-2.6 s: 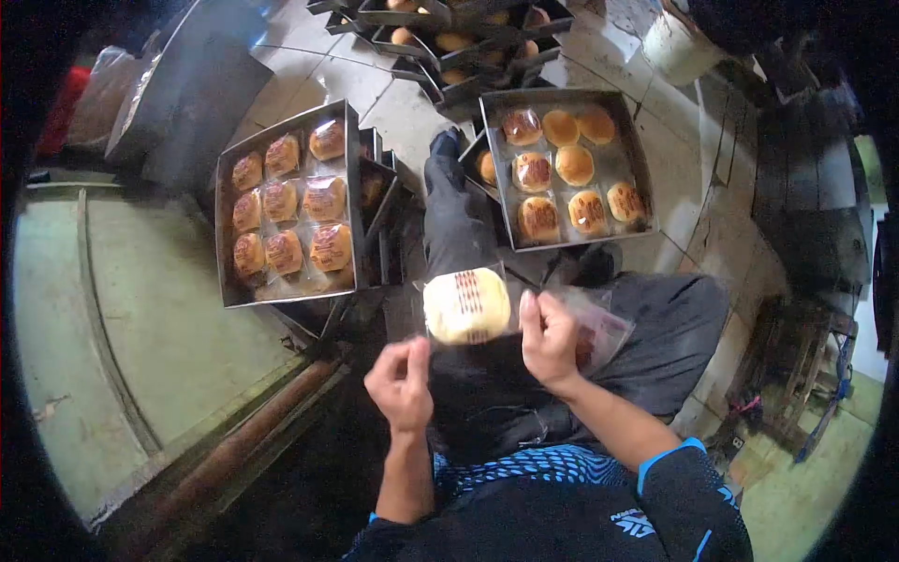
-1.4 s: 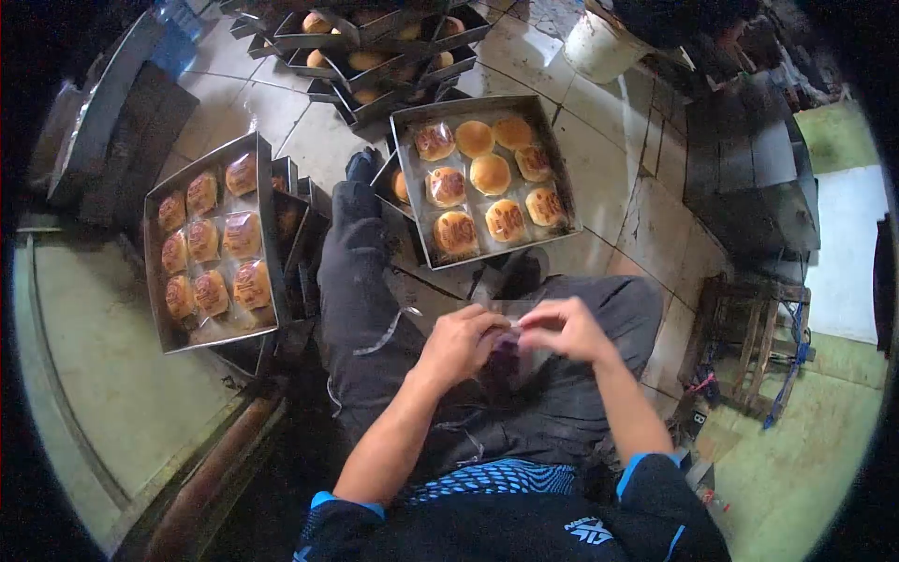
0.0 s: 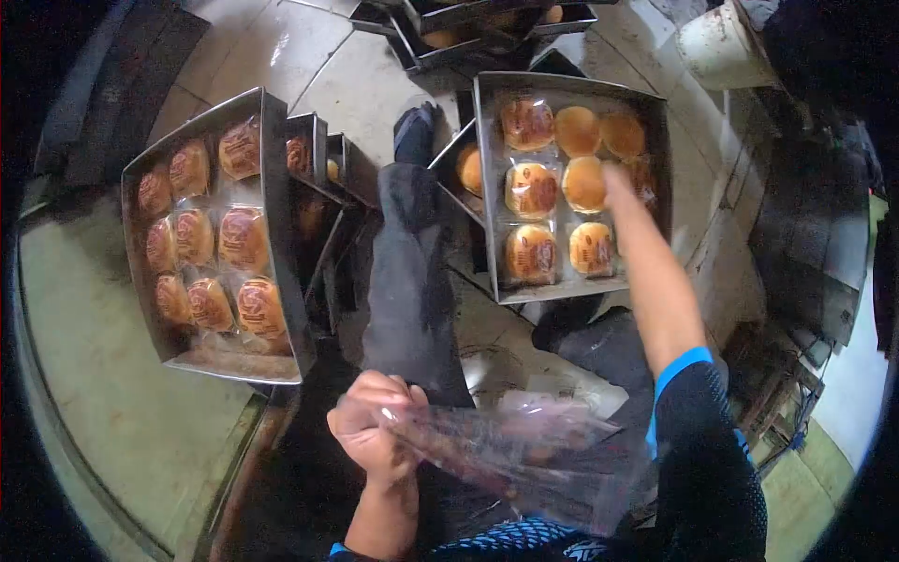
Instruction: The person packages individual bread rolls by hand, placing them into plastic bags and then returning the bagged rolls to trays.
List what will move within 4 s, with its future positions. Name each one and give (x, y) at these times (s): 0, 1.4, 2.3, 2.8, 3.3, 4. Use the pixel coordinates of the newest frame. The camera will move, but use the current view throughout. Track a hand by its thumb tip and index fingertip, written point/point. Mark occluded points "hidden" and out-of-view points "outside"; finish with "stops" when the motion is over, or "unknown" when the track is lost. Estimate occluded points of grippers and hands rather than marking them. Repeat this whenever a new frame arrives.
bread roll: (584, 184) outside outside (465, 508) (455, 471) (523, 341)
clear printed plastic bag: (499, 457) (518, 489) (517, 513) (449, 446) (449, 429) (517, 326)
left hand: (390, 405)/(405, 402) outside/(549, 557) outside/(507, 550) (413, 538)/(409, 533) (385, 506)/(393, 501) (373, 510)/(378, 486)
right hand: (599, 158)/(594, 166) outside outside (533, 518)/(541, 513) (535, 484)/(532, 485) (558, 380)/(558, 332)

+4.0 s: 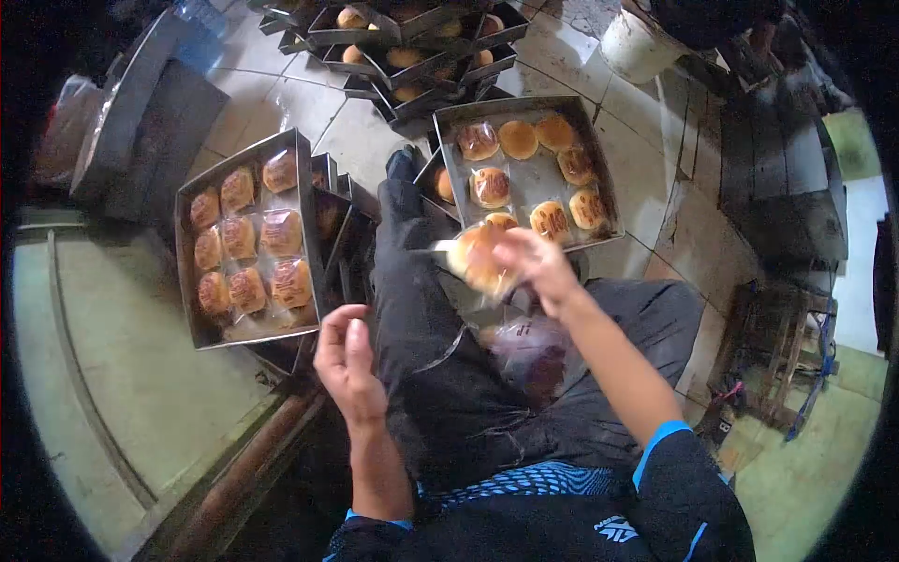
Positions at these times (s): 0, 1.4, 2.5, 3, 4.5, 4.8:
bread roll: (482, 259) (540, 175) stops
bread roll: (556, 132) (556, 132) (535, 277) (494, 415) (461, 394) (427, 331)
clear printed plastic bag: (482, 261) (540, 175) stops
clear printed plastic bag: hidden (422, 290) (457, 279) (367, 324) (451, 383) (429, 333)
left hand: (355, 321)/(362, 311) (368, 268)/(373, 272) (428, 260)/(433, 254) (426, 555)/(470, 396) (417, 464)/(404, 439) (383, 374)/(381, 366)
right hand: (496, 251)/(499, 236) (583, 290)/(581, 287) (566, 299)/(547, 256) (560, 485)/(540, 487) (556, 425)/(561, 414) (475, 347)/(481, 338)

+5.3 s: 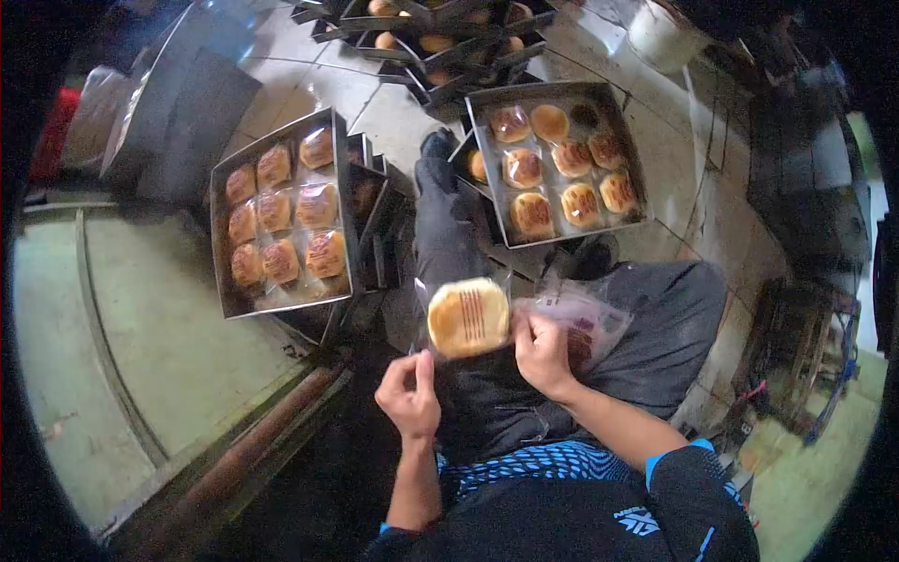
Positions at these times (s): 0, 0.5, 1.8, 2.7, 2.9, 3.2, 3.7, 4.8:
bread roll: (468, 318) (476, 263) (593, 109) stops
bread roll: (549, 122) (549, 122) (549, 122) (549, 122) (549, 126) (555, 129) (568, 267) (481, 279)
clear printed plastic bag: (468, 318) (475, 263) (593, 109) stops
clear printed plastic bag: hidden hidden (577, 309) (468, 258) (490, 293) (498, 285) (487, 263) (475, 265)
stack of plastic bags: (582, 327) (582, 327) (580, 348) (562, 330) stops
left hand: (420, 358)/(423, 360) (379, 255)/(387, 245) (590, 321)/(591, 293) (401, 235)/(406, 245) (399, 217)/(408, 232) (410, 217)/(416, 224) (462, 240)/(451, 220) (410, 323)/(464, 254)
right hand: (512, 311)/(521, 334) (495, 284)/(486, 229) (623, 311)/(618, 301) (555, 144)/(546, 153) (533, 115)/(539, 105) (549, 135)/(550, 112) (580, 296)/(580, 247) (534, 423)/(518, 413)

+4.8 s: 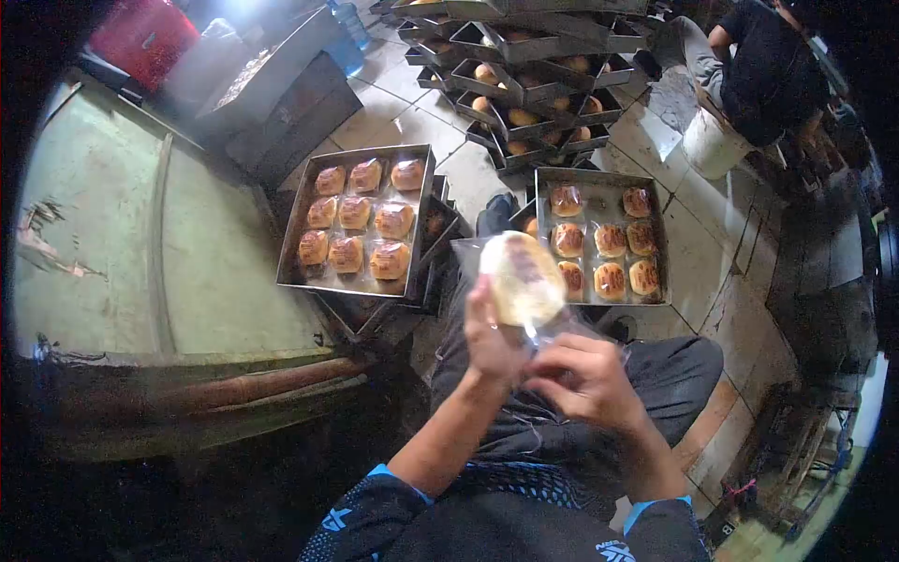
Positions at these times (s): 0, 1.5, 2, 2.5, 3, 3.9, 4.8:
bread roll: (523, 281) (501, 278) (470, 343) (585, 200) (344, 161) stops
clear printed plastic bag: (517, 285) (500, 282) (466, 350) (586, 203) (344, 161) stops
metal tray of rolls: (604, 239) (604, 239) (604, 239) (604, 239) (601, 242) (389, 202) (345, 212)
left hand: (475, 276)/(519, 249) (460, 245)/(463, 256) (442, 305)/(445, 317) (512, 213)/(508, 211) (554, 281)/(540, 281) (308, 307)/(311, 308) (396, 300)/(366, 279)
right hand: (540, 386)/(530, 370) (552, 223)/(552, 242) (538, 316)/(542, 300) (616, 216)/(620, 211) (695, 434)/(691, 434) (641, 448)/(635, 453) (759, 279)/(753, 268)

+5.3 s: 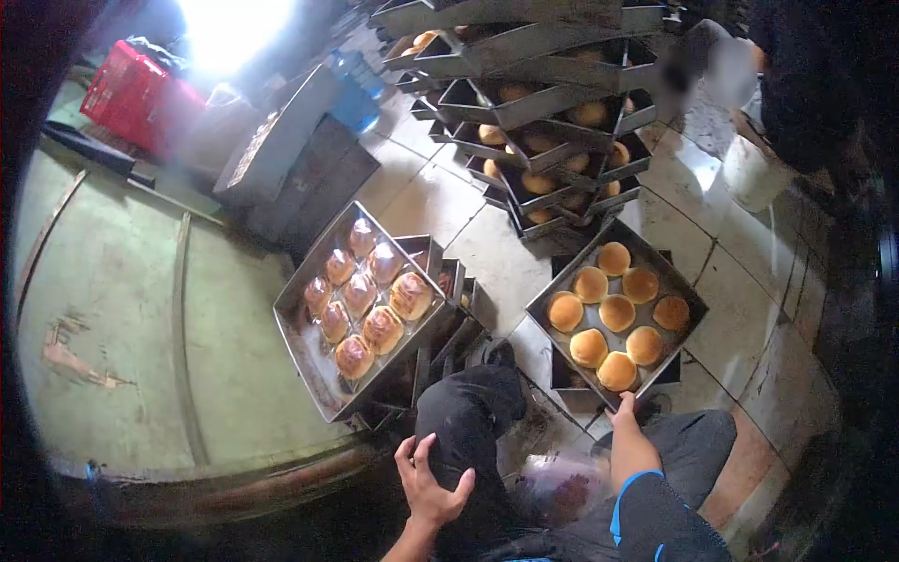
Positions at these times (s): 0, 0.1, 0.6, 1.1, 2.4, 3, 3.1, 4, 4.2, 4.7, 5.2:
bread roll: (645, 346) (645, 346) (645, 346) (645, 346) (645, 346) (645, 346) (645, 346) (428, 278) (420, 269) (426, 375) (443, 387)
clear printed plastic bag: hidden hidden hidden hidden hidden (478, 481) (473, 480) (347, 453) (342, 459) (355, 438) (348, 440)
stack of plastic bags: (558, 489) (558, 489) (558, 489) (558, 489) (484, 468) (492, 480) (493, 472) (473, 442) stops
metal tray of rolls: (617, 312) (616, 313) (617, 339) (386, 353) (332, 312) stops
left hand: (469, 473)/(431, 437) (469, 479)/(428, 445) (443, 524)/(399, 505) (417, 523)/(378, 505) (433, 476)/(429, 464) (477, 477)/(460, 446) (470, 474)/(457, 453) (318, 465)/(321, 460) (318, 468)/(321, 463) (330, 445)/(337, 442) (322, 443)/(323, 437)
right hand: (619, 390)/(620, 393) (622, 389)/(620, 392) (654, 396)/(651, 388) (531, 493)/(532, 508) (486, 454)/(469, 445) (477, 475)/(467, 467) (478, 473)/(462, 465) (343, 283)/(371, 274) (339, 287)/(357, 281) (349, 421)/(345, 402) (370, 436)/(359, 413)

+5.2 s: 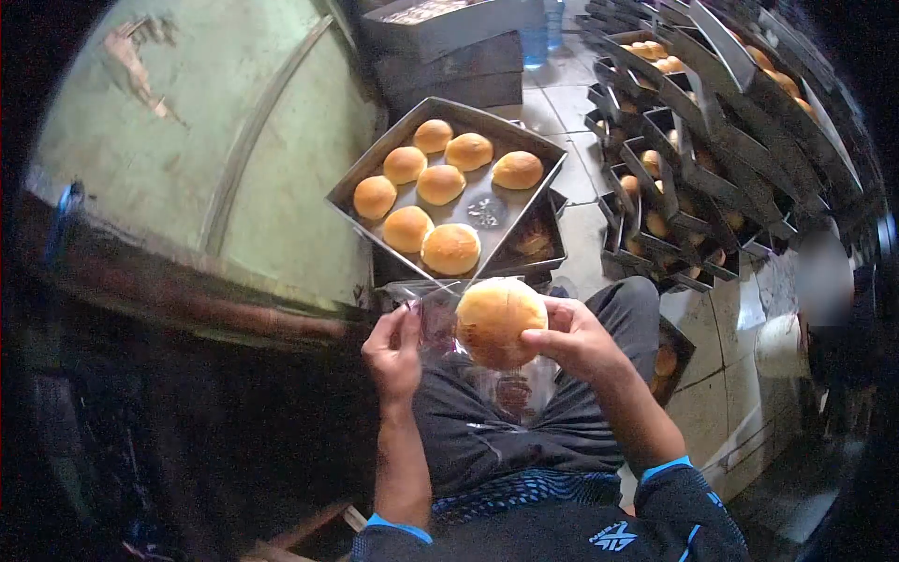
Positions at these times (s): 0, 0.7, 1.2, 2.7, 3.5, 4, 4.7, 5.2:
bread roll: (500, 323) (426, 373) (427, 376) (467, 387) (406, 339) (404, 382) (492, 203) (492, 203)
clear printed plastic bag: (442, 323) (324, 343) (396, 370) (473, 386) (406, 338) (405, 382) (492, 203) (492, 203)
clear printed plastic bag: hidden hidden hidden hidden hidden hidden (501, 360) (521, 327)
left hand: (412, 311)/(411, 305) (354, 443)/(384, 334) (336, 421)/(349, 309) (408, 389)/(403, 382) (356, 350)/(365, 356) (362, 380)/(368, 388) (490, 351)/(491, 346) (476, 337)/(478, 341)
right hand: (525, 337)/(505, 308) (472, 420)/(437, 403) (473, 417)/(439, 403) (467, 352)/(464, 355) (418, 294)/(428, 306) (415, 384)/(399, 357) (515, 353)/(507, 337) (570, 296)/(568, 293)

